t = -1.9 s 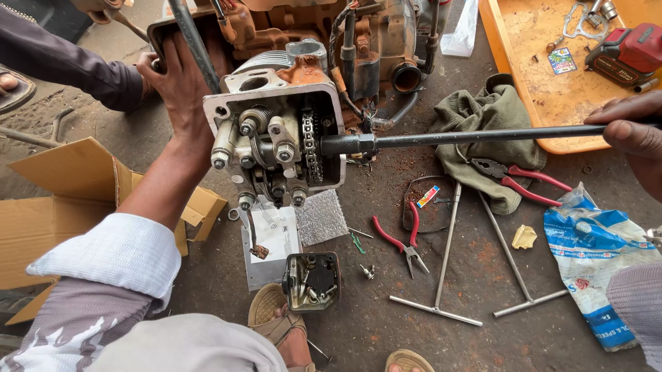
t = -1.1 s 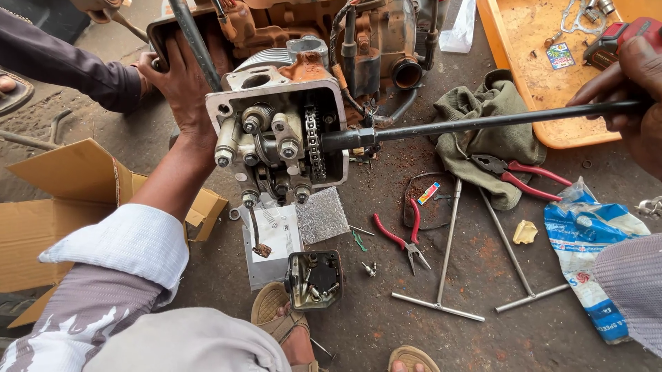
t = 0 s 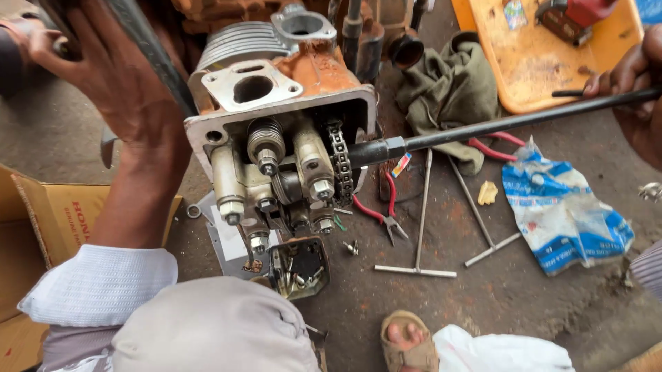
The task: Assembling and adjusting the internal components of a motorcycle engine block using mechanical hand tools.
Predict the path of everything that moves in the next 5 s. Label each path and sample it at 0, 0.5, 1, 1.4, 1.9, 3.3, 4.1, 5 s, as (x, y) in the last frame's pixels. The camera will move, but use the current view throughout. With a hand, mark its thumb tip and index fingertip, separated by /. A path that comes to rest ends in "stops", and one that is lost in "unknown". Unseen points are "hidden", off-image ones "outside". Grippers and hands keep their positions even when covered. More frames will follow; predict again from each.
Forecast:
black T-handle socket wrench: (512, 121) (531, 148) (525, 109) (525, 108) (497, 102) (495, 102) (487, 94) (484, 92)
left hand: (128, 34)/(89, 1) (152, 32)/outside (126, 33)/(101, 12) (98, 28)/(89, 25) (166, 87)/(134, 35) (169, 32)/(138, 7) (176, 37)/outside (149, 108)/(129, 22)
right hand: (658, 38)/(634, 98) (644, 88)/(648, 105) (638, 31)/(624, 89) (643, 39)/(591, 99) (642, 27)/(587, 87) (658, 25)/(605, 85) (641, 16)/(599, 71) (626, 21)/(595, 76)

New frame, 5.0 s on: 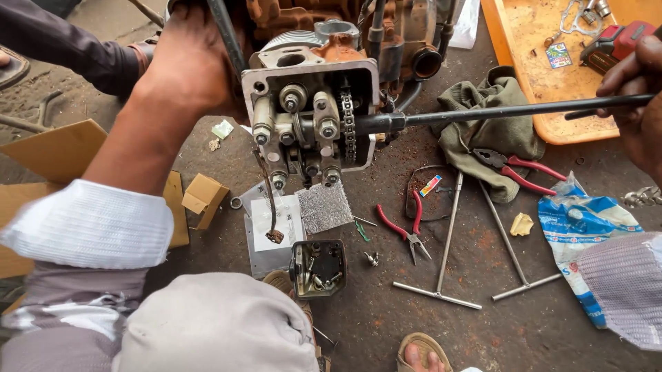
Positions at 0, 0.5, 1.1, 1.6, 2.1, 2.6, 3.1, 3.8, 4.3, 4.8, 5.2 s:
black T-handle socket wrench: (512, 111) (518, 123) (525, 180) (525, 188) (469, 188) (464, 218) stops
left hand: (232, 92)/(232, 29) (250, 86)/(236, 35) (259, 86)/(256, 65) (247, 72)/(254, 39) (260, 58)/(262, 44) (234, 60)/(230, 45) (224, 44)/(212, 22) (220, 34)/(213, 24) (223, 35)/(213, 22) (200, 32)/(201, 18) (208, 33)/(202, 13)
right hand: (642, 50)/(615, 98) outside/(639, 114) (644, 112)/(624, 151) (622, 144)/(605, 170) (569, 234)/(543, 234) (497, 293)/(496, 274) (477, 294)/(477, 282) (469, 160)/(464, 147) (469, 117)/(468, 111) (479, 141)/(479, 138) (464, 142)/(464, 134)

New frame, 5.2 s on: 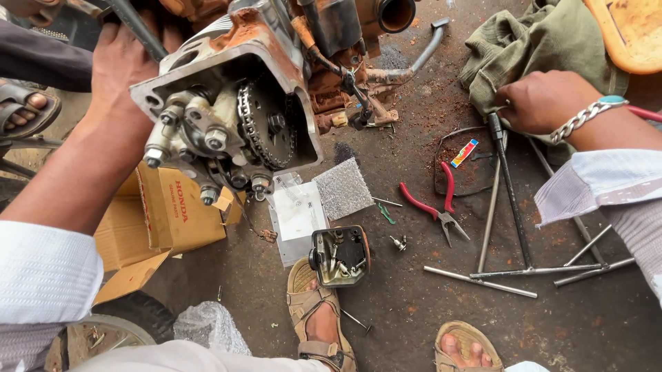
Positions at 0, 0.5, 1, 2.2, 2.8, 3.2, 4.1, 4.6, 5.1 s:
left hand: (177, 58)/(165, 39) (182, 67)/(172, 59) (184, 76)/(173, 37) (152, 121)/(153, 100) (160, 115)/(162, 109) (181, 179)/(167, 195) (232, 184)/(249, 182) (207, 167)/(222, 164) (229, 168)/(243, 169)
right hand: (501, 115)/(503, 103) (488, 140)/(487, 132) (482, 154)/(481, 147) (497, 160)/(503, 148) (511, 159)/(513, 145) (513, 156)/(512, 144) (515, 153)/(515, 139) (509, 138)/(514, 135) (511, 160)/(513, 156)

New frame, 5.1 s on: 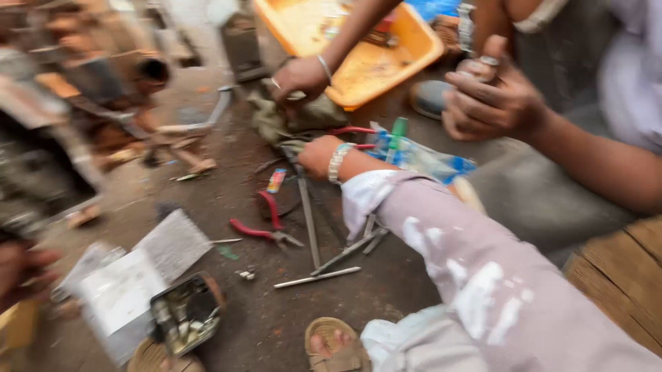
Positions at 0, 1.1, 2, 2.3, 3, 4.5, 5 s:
left hand: (28, 253)/(51, 251) (31, 242)/(49, 233) outside outside outside unknown
right hand: (314, 176)/(315, 173) (293, 213)/(290, 204) (306, 202)/(302, 196) (305, 202)/(302, 196) (306, 202)/(302, 193) (313, 135)/(299, 99) (315, 124)/(299, 100)

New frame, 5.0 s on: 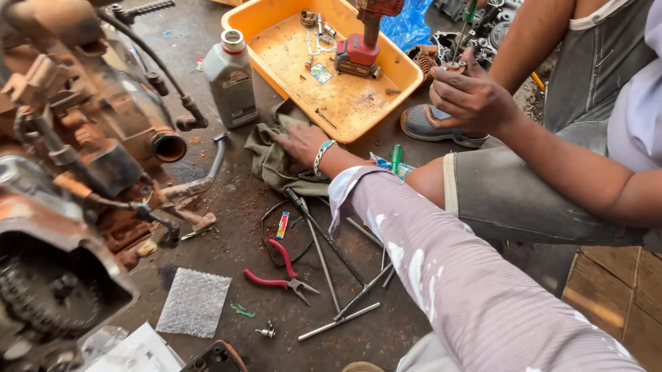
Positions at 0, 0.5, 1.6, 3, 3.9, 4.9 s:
olive green cloth rag: (281, 153) (268, 146) (372, 182) (302, 224) (301, 218) (227, 210)
right hand: (294, 155)/(275, 134) (275, 154)/(297, 142) (368, 160)/(340, 150) (254, 196)/(275, 165) (300, 208)/(253, 180) (241, 173)/(253, 182)

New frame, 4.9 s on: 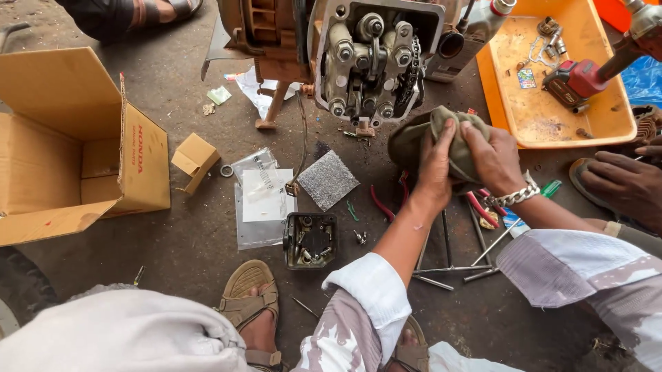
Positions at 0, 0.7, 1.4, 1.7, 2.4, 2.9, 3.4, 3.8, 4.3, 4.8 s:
olive green cloth rag: (445, 145) (448, 133) (433, 140) (443, 146) (435, 170) (499, 239) (172, 287) (187, 278) stops
left hand: (448, 123)/(452, 113) (432, 130)/(454, 125) (391, 120)/(421, 121) (405, 132)/(427, 128) (433, 156)/(428, 144) (497, 221)/(491, 209) (223, 291)/(217, 269) (208, 190)/(206, 170) (208, 137)/(196, 124) (238, 193)/(231, 180)
right hand: (470, 126)/(464, 139) (471, 118)/(477, 109) (427, 140)/(430, 138) (463, 103)/(436, 126) (428, 184)/(412, 141) (473, 183)/(459, 162) (448, 163)/(450, 142) (458, 169)/(461, 150) (462, 181)/(466, 162) (461, 181)/(465, 162)

